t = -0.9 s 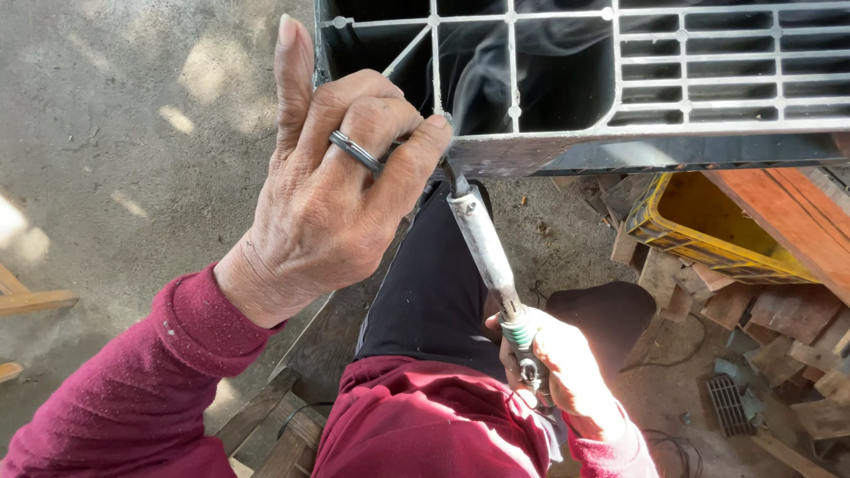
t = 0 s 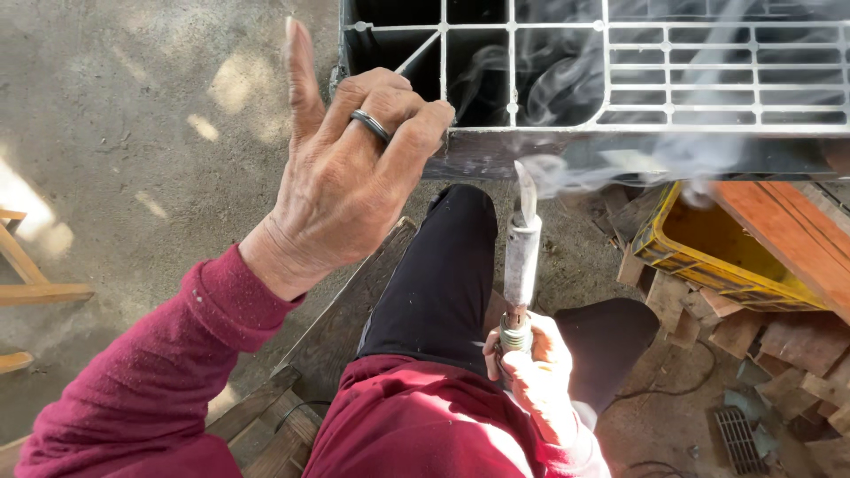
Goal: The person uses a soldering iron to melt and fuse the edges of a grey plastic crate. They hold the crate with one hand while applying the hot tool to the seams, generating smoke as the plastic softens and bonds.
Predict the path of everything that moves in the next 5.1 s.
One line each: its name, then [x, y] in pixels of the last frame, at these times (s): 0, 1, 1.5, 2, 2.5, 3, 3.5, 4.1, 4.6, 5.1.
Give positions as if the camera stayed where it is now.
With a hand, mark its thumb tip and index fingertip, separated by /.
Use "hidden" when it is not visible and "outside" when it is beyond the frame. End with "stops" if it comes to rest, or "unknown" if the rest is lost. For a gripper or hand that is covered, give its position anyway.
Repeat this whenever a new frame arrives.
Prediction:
soldering iron with white barrel and green handle: [519, 276] [520, 282] [518, 282] [499, 272] [483, 263] [475, 259] [475, 256] [475, 253] [491, 266] [494, 262]
left hand: [421, 133]/[441, 119] [425, 160]/[441, 115] [429, 153]/[431, 148] [423, 152]/[432, 136] [424, 157]/[438, 136] [425, 151]/[441, 132] [432, 154]/[451, 129] [432, 153]/[442, 123] [428, 154]/[438, 125] [425, 152]/[432, 133]
right hand: [509, 357]/[511, 316] [515, 356]/[515, 322] [511, 354]/[511, 321] [511, 345]/[504, 311] [497, 331]/[490, 296] [482, 321]/[479, 287] [478, 316]/[481, 282] [480, 309]/[482, 277] [499, 331]/[493, 301] [501, 327]/[493, 297]

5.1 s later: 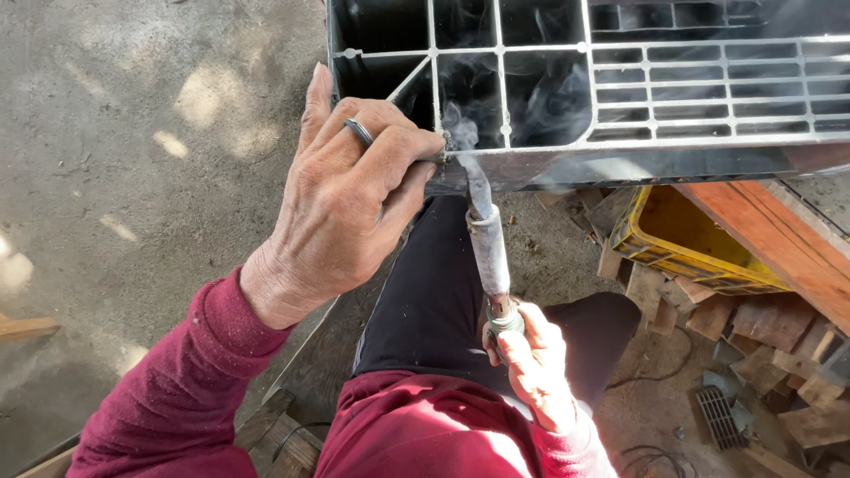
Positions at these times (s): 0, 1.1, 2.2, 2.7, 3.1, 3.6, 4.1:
soldering iron with white barrel and green handle: [493, 268] [484, 266] [482, 261] [482, 256] [472, 259] [473, 260] [478, 266]
right hand: [503, 332]/[493, 303] [500, 328]/[490, 299] [494, 320]/[483, 297] [499, 315]/[489, 289] [483, 314]/[481, 286] [486, 316]/[480, 293] [497, 321]/[482, 305]

